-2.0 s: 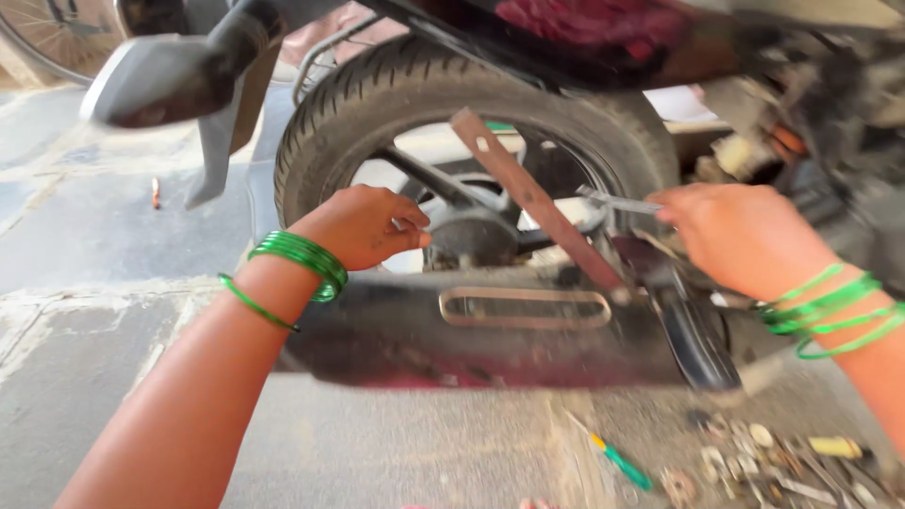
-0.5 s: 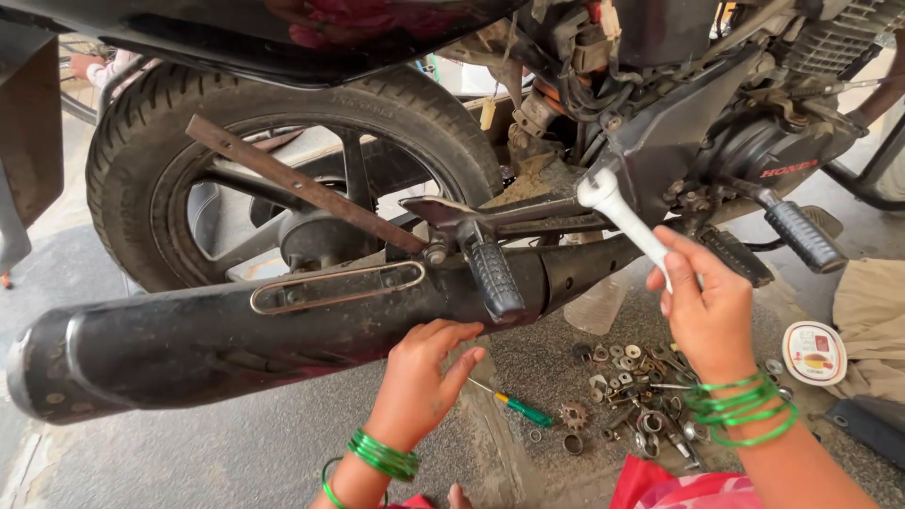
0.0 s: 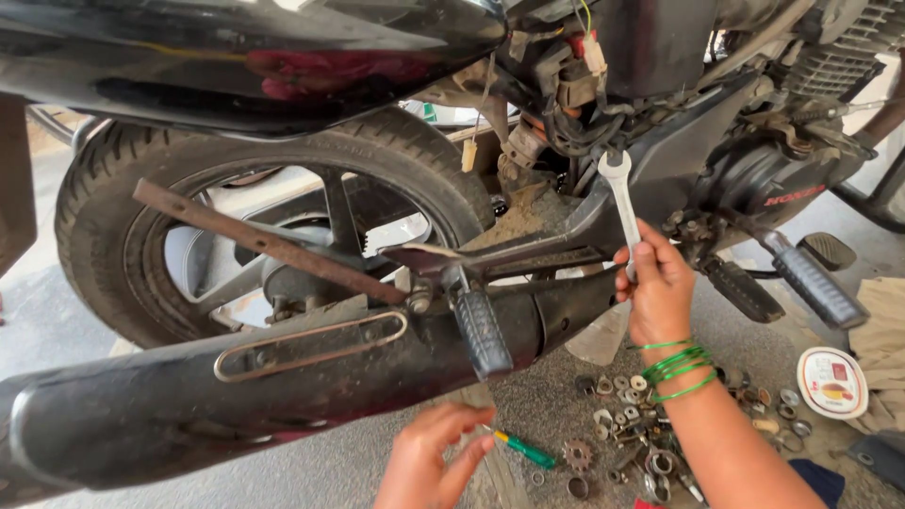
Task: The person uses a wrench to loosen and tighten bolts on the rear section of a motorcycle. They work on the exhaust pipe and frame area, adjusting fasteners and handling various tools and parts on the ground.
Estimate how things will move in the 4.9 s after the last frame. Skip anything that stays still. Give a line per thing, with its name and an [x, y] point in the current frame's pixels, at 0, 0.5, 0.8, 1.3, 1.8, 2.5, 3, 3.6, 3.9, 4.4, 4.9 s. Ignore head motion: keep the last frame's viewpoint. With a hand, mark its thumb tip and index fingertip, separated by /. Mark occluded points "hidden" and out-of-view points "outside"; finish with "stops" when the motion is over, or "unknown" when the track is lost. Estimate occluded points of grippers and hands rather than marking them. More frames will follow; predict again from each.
larger silver open-ended wrench: [625, 212] [602, 206] [586, 219] [488, 417] [450, 366] [452, 372] [439, 364] [447, 354] [450, 354] [448, 349] [444, 349]
left hand: [490, 440]/[487, 413] [520, 431]/[519, 405] [513, 433]/[514, 405] [451, 406]/[452, 396] [441, 389]/[422, 357] [437, 364]/[460, 350] [436, 352]/[453, 341] [447, 366]/[445, 336] [443, 367]/[442, 339] [441, 373]/[438, 346] [434, 374]/[438, 349]
right hand: [642, 245]/[634, 225] [605, 237]/[599, 223] [593, 258]/[586, 245] [509, 432]/[501, 445] [473, 373]/[449, 383] [469, 374]/[458, 398] [447, 406]/[441, 382] [460, 395]/[457, 373] [458, 393]/[460, 358] [457, 393]/[460, 350] [453, 390]/[451, 342]

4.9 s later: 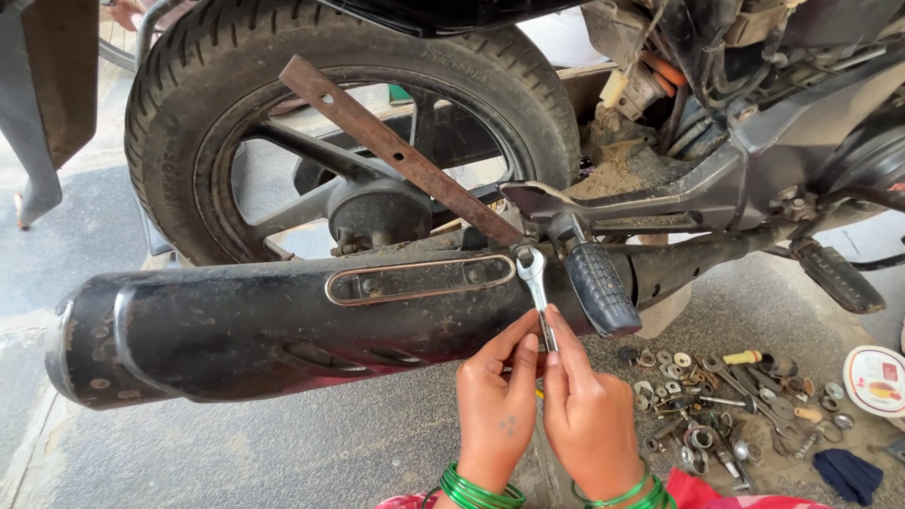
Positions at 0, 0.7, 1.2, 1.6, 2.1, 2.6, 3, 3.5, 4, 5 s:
larger silver open-ended wrench: [543, 314] [540, 319] [541, 313] [539, 323] [541, 333] [541, 328] [550, 323] [539, 323] [534, 317] [536, 316]
left hand: [533, 338]/[534, 313] [526, 347]/[527, 323] [530, 345]/[532, 320] [528, 348]/[529, 320] [533, 355]/[533, 326] [526, 340]/[529, 324] [526, 343]/[528, 327] [533, 351]/[530, 332] [524, 338]/[525, 317] [528, 343]/[525, 320]

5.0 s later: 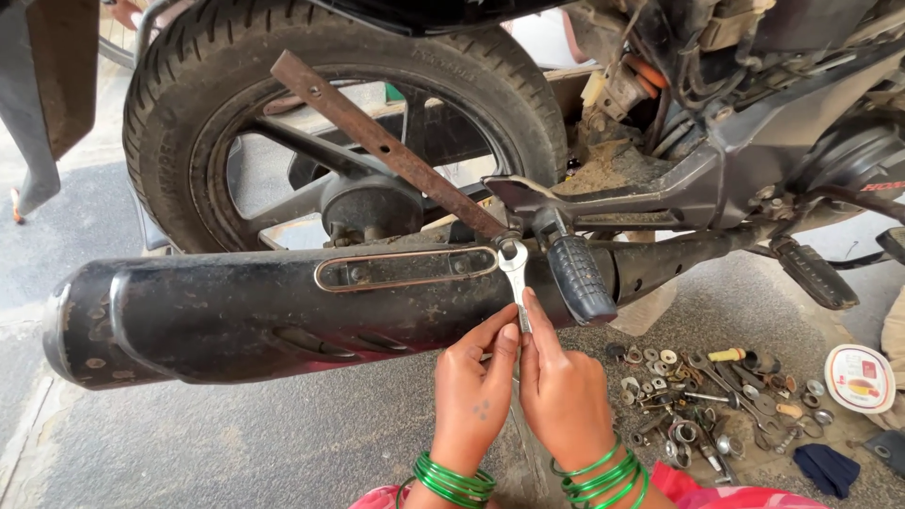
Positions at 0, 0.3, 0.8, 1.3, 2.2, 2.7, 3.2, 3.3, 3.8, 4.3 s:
larger silver open-ended wrench: [522, 303] [525, 300] [522, 310] [523, 304] [518, 304] [516, 301] [539, 335] [551, 360] [603, 435] [574, 394]
left hand: [513, 327]/[511, 307] [512, 325]/[511, 305] [513, 328]/[516, 304] [515, 326]/[516, 306] [519, 335]/[524, 316] [509, 329]/[522, 317] [527, 338]/[518, 315] [533, 323]/[525, 297] [535, 244]/[524, 237] [505, 240]/[502, 246]
right hand: [523, 339]/[528, 288] [520, 334]/[528, 284] [530, 325]/[527, 288] [527, 330]/[528, 281] [531, 329]/[530, 283] [521, 329]/[522, 288] [560, 360]/[545, 323] [573, 385]/[559, 346] [625, 439]/[612, 411] [594, 403]/[596, 381]

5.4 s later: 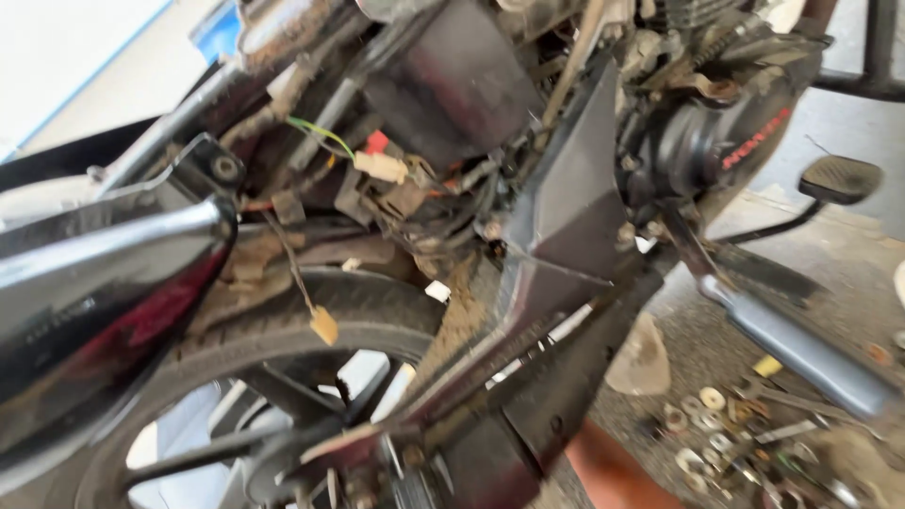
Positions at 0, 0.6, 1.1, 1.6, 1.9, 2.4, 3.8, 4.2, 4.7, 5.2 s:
smaller silver open-ended wrench: hidden hidden hidden outside [569, 362] [583, 266] [566, 349] [568, 365] [584, 280] [593, 255]
right hand: [529, 405]/[526, 400] [531, 448]/[531, 441] outside/[563, 508] outside [573, 425]/[562, 418] [584, 288]/[579, 290] [572, 351]/[562, 371] [593, 360]/[602, 320] [584, 305]/[573, 291] [597, 258]/[591, 256]

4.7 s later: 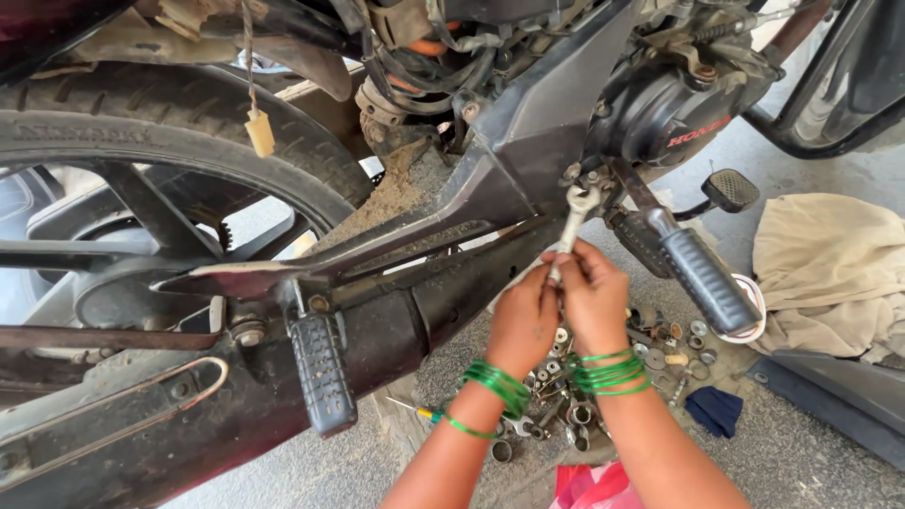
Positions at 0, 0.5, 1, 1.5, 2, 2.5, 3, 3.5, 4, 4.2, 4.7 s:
smaller silver open-ended wrench: [570, 235] [580, 214] [574, 211] [571, 244] [593, 222] [599, 219] [580, 223] [565, 221] [575, 312] [576, 276] [594, 217]
left hand: [550, 284]/[557, 269] [573, 251]/[582, 248] [569, 236]/[581, 245] [547, 258]/[577, 265] [503, 257]/[571, 274] [541, 266]/[573, 273] [558, 280]/[568, 270] [537, 299]/[543, 280] [523, 371]/[531, 355] [550, 350]/[550, 330] [583, 273]/[572, 261]
right hand: [559, 258]/[553, 242] [581, 218]/[574, 215] [577, 206]/[563, 207] [606, 224]/[601, 200] [599, 254]/[592, 252] [609, 235]/[594, 245] [581, 222]/[571, 208] [565, 215]/[560, 201] [572, 320]/[559, 314] [579, 273]/[568, 270] [594, 218]/[585, 219]

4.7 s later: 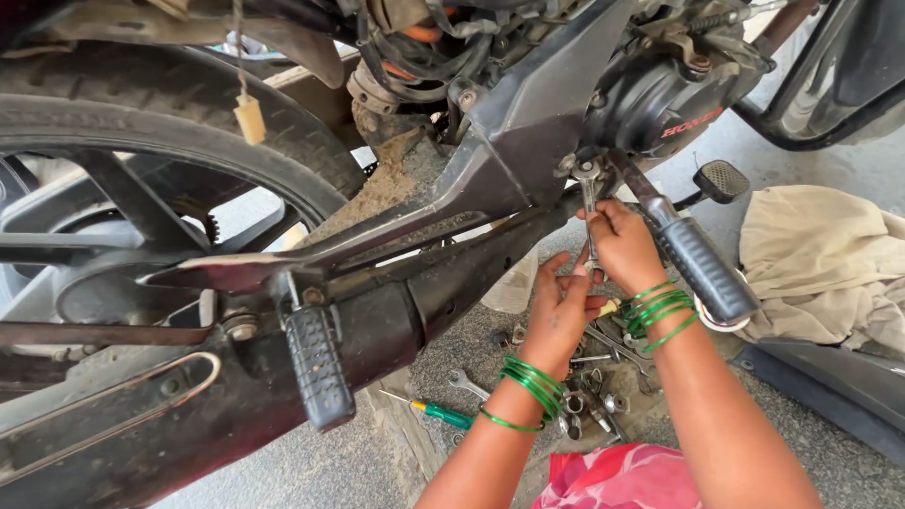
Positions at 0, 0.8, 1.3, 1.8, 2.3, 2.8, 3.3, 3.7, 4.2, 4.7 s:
smaller silver open-ended wrench: [591, 215] [555, 214] [564, 187] [542, 218] [552, 206] [556, 184] [547, 273] [436, 396] [435, 387] [432, 384]
left hand: [580, 271]/[569, 258] [549, 241]/[542, 230] [544, 223]/[539, 199] [529, 260]/[529, 246] [543, 233]/[550, 233] [553, 197]/[550, 205] [525, 297]/[523, 290] [444, 385]/[450, 387] [435, 403]/[437, 394] [424, 409]/[418, 400]
right hand: [592, 215]/[582, 216] [559, 205]/[555, 218] [570, 196]/[564, 216] [555, 317]/[551, 325] [548, 344]/[549, 348] [556, 342]/[554, 346] [637, 320]/[629, 329] [611, 331]/[609, 328] [541, 366]/[533, 358] [549, 349]/[549, 344]

